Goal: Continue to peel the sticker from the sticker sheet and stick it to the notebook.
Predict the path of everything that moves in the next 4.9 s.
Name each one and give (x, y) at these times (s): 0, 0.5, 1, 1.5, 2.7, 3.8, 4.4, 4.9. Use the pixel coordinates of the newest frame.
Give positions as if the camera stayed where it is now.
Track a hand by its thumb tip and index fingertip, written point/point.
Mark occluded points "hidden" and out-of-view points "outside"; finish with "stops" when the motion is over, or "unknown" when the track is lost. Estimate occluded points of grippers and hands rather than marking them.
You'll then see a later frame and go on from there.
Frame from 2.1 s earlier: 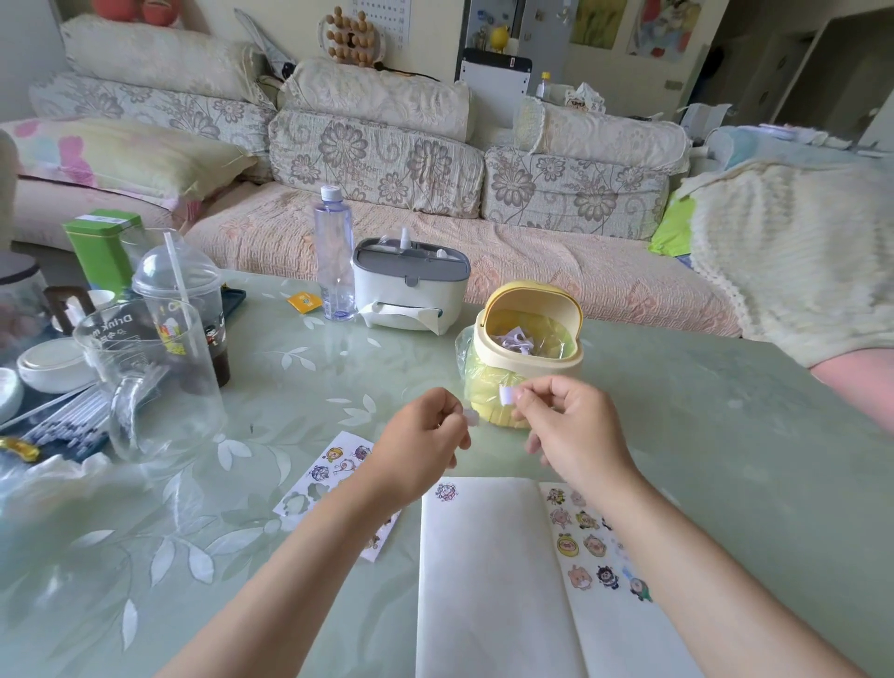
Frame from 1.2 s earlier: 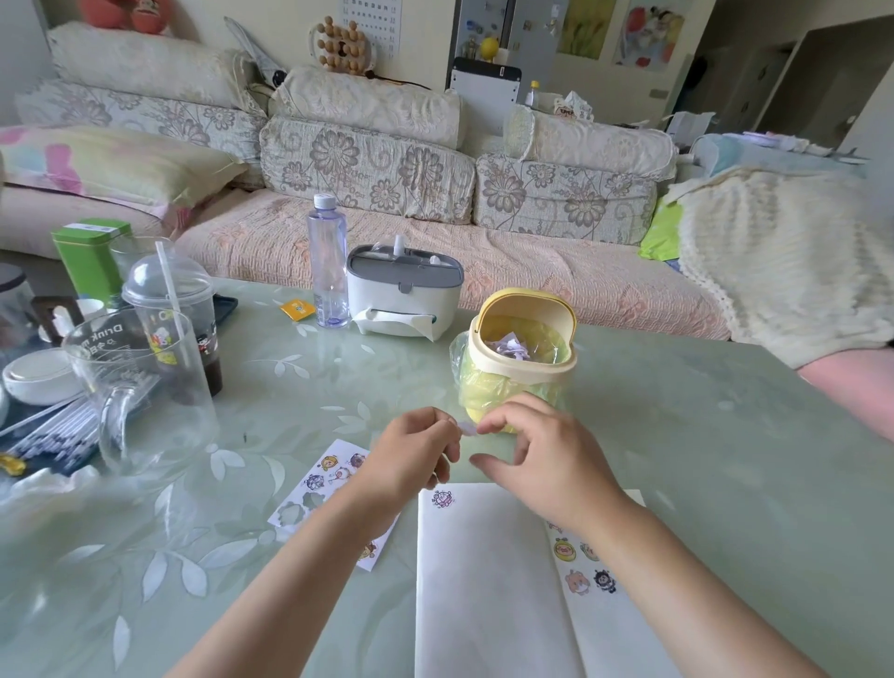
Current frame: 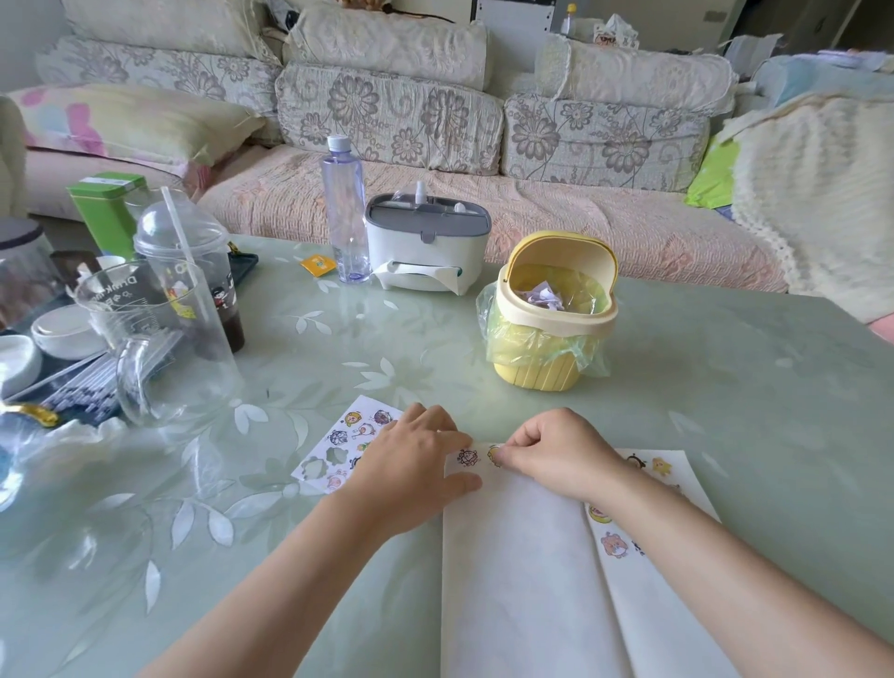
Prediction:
white sheet of cartoon stickers: (349, 445) (349, 445) (349, 445) (349, 445) (349, 445) (356, 465) (357, 449) (358, 459)
left hand: (485, 473)/(479, 434) (478, 476)/(495, 446) (497, 491)/(502, 454) (490, 481)/(491, 456) (471, 493)/(468, 477) (347, 498)/(351, 446) (340, 471)/(354, 467) (332, 482)/(355, 474)
right hand: (494, 450)/(513, 465) (486, 450)/(507, 448) (528, 498)/(506, 479) (525, 500)/(501, 467) (520, 514)/(505, 480) (359, 529)/(355, 460) (397, 485)/(380, 480) (359, 495)/(358, 499)

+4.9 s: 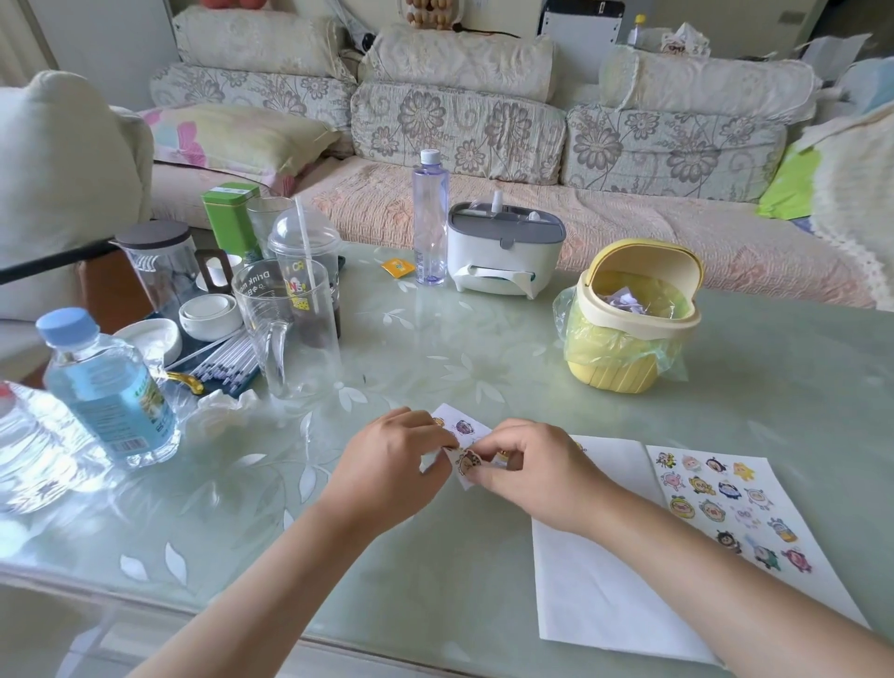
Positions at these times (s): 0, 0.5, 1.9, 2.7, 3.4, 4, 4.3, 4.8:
white sheet of cartoon stickers: (458, 438) (453, 440) (430, 436) (422, 451) stops
small brown cartoon sticker: (468, 460) (480, 478) (493, 490) (543, 436) (600, 421) (607, 391) (615, 387) (611, 396)
left hand: (436, 456)/(455, 451) (456, 461)/(469, 463) (465, 471)/(482, 459) (544, 438)/(543, 448) (599, 426)/(603, 437) (597, 390)/(608, 400) (611, 387)/(618, 400) (604, 386)/(609, 403)
right hand: (463, 468)/(462, 471) (486, 471)/(485, 476) (511, 487)/(496, 496) (545, 441)/(543, 435) (606, 422)/(603, 428) (611, 391)/(613, 398) (620, 391)/(617, 392) (618, 387)/(610, 402)

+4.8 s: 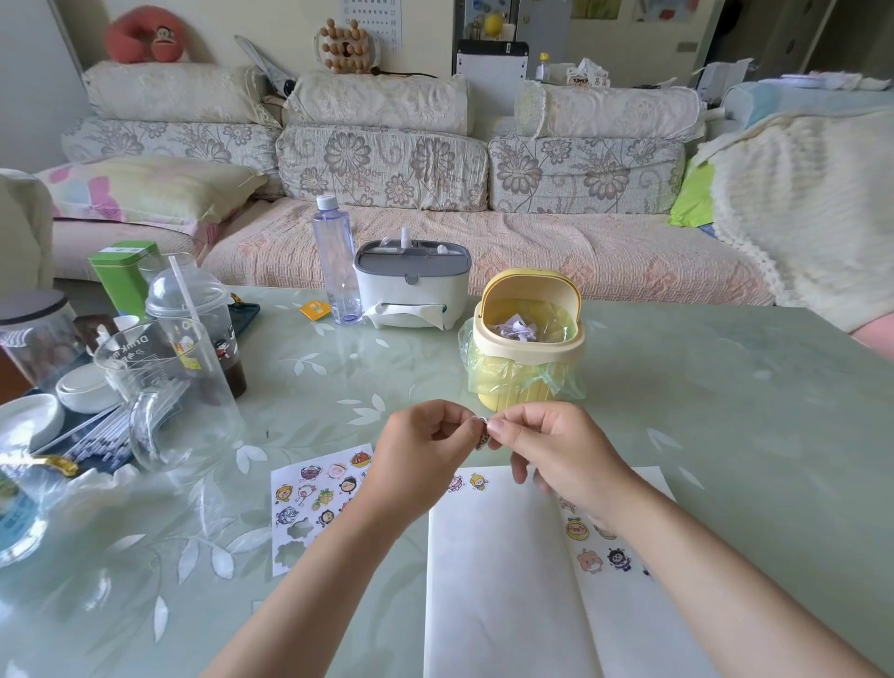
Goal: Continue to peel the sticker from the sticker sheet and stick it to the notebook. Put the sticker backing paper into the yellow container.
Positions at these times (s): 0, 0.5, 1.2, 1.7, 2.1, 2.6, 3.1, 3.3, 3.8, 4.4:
small brown cartoon sticker: (485, 431) (491, 439) (493, 436) (492, 421) (494, 427) (498, 429) (501, 421) (500, 421) (490, 420) (474, 402)
small sticker backing paper: hidden hidden hidden hidden hidden hidden (504, 417) (503, 419) (502, 415) (527, 322)
left hand: (477, 422)/(481, 438) (484, 427)/(486, 446) (485, 428)/(487, 441) (495, 429)/(503, 437) (492, 429)/(498, 444) (493, 432)/(497, 448) (490, 428)/(507, 437) (498, 425)/(503, 441) (484, 420)/(487, 433) (467, 402)/(465, 417)
right hand: (491, 421)/(485, 437) (499, 426)/(495, 438) (501, 427)/(488, 443) (501, 414)/(493, 431) (502, 427)/(494, 437) (505, 418)/(499, 436) (509, 409)/(505, 426) (509, 414)/(505, 426) (508, 405)/(503, 415) (534, 319)/(529, 321)

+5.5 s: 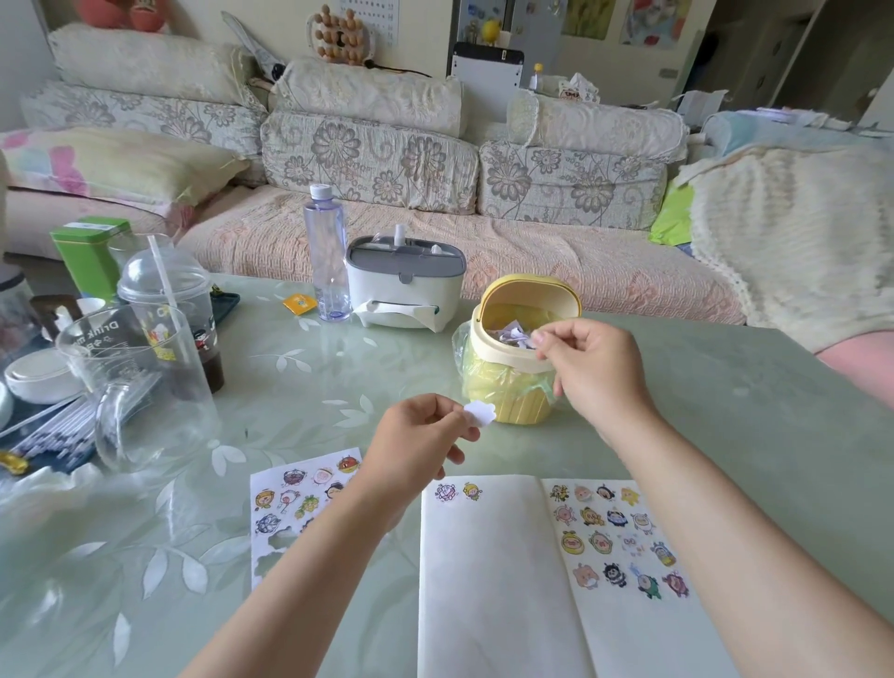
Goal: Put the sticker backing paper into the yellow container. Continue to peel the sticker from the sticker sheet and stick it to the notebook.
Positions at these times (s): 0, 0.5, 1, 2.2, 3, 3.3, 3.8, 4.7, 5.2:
small brown cartoon sticker: (479, 414) (469, 407) (470, 406) (471, 402) (494, 396) (482, 399) (484, 459) (495, 494) (494, 495)
small sticker backing paper: (532, 340) (519, 324) (510, 324) hidden hidden hidden hidden hidden hidden
left hand: (475, 414)/(473, 427) (470, 398)/(462, 418) (471, 400)/(463, 418) (478, 395)/(463, 416) (479, 405)/(483, 411) (477, 406)/(479, 418) (482, 458)/(469, 465) (486, 511)/(481, 469) (485, 509)/(487, 464)
right hand: (538, 333)/(536, 344) (526, 320)/(517, 321) (509, 323)/(508, 317) (517, 316)/(511, 301) (507, 395)/(490, 398) (506, 414)/(480, 405) (479, 454)/(483, 443) (490, 483)/(504, 496) (489, 485)/(506, 488)

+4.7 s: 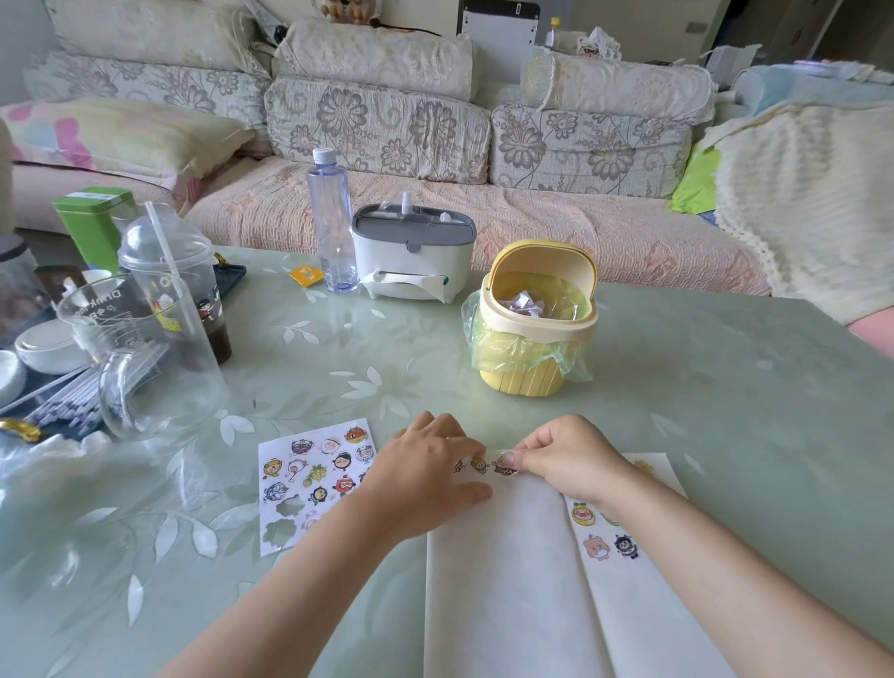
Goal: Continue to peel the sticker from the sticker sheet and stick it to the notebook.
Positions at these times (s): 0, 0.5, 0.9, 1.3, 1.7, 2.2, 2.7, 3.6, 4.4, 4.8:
white sheet of cartoon stickers: (319, 482) (319, 482) (319, 482) (319, 482) (319, 482) (319, 482) (319, 482) (319, 482) (351, 492) (350, 492)
left hand: (495, 482)/(491, 441) (494, 480)/(497, 436) (484, 484)/(509, 463) (491, 501)/(510, 479) (487, 502)/(492, 484) (511, 498)/(502, 464) (511, 501)/(515, 473) (488, 478)/(497, 456) (336, 528)/(348, 476) (340, 536)/(348, 500)
right hand: (499, 455)/(514, 467) (498, 457)/(516, 460) (534, 478)/(511, 468) (531, 496)/(518, 480) (526, 501)/(515, 466) (524, 503)/(518, 471) (526, 505)/(516, 471) (524, 486)/(503, 458) (353, 538)/(342, 495) (350, 541)/(338, 500)

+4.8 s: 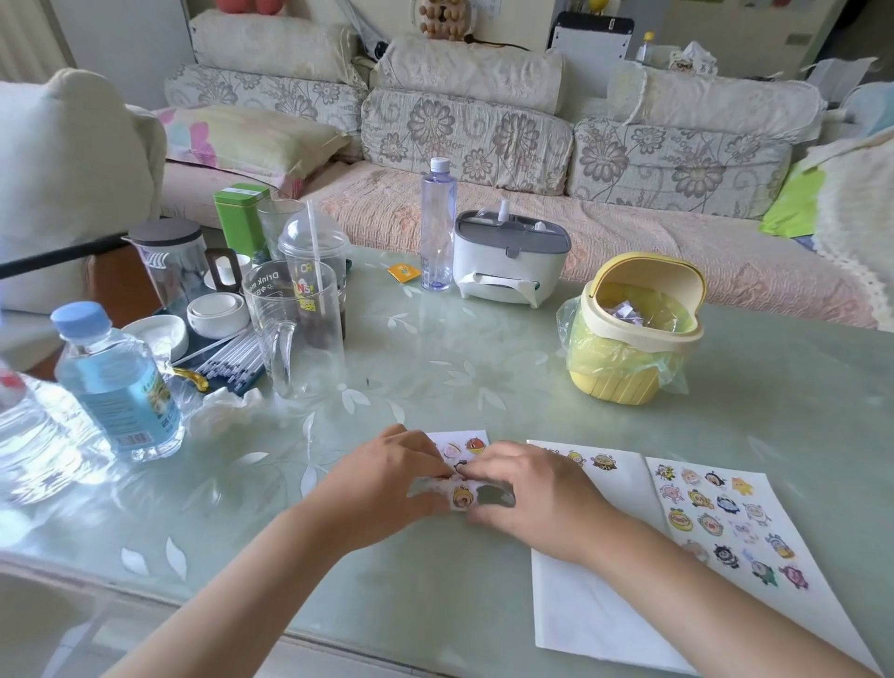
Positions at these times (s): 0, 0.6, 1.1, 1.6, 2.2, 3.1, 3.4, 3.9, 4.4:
white sheet of cartoon stickers: (450, 470) (482, 463) (467, 456) (464, 457) (426, 460) stops
small orange cartoon sticker: (462, 496) (498, 466) (502, 503) (508, 497) (565, 462) (633, 452) (634, 433) (623, 422) (625, 406)
left hand: (462, 501)/(460, 473) (490, 469)/(485, 463) (491, 489)/(507, 472) (483, 487)/(495, 450) (543, 457)/(553, 463) (623, 439)/(629, 450) (622, 427)/(630, 440) (616, 412)/(623, 424) (617, 404)/(623, 415)
right hand: (465, 508)/(452, 472) (502, 473)/(496, 460) (506, 504)/(500, 501) (511, 499)/(516, 506) (558, 470)/(561, 463) (640, 437)/(641, 450) (638, 428)/(642, 441) (628, 422)/(635, 429) (628, 406)/(623, 412)

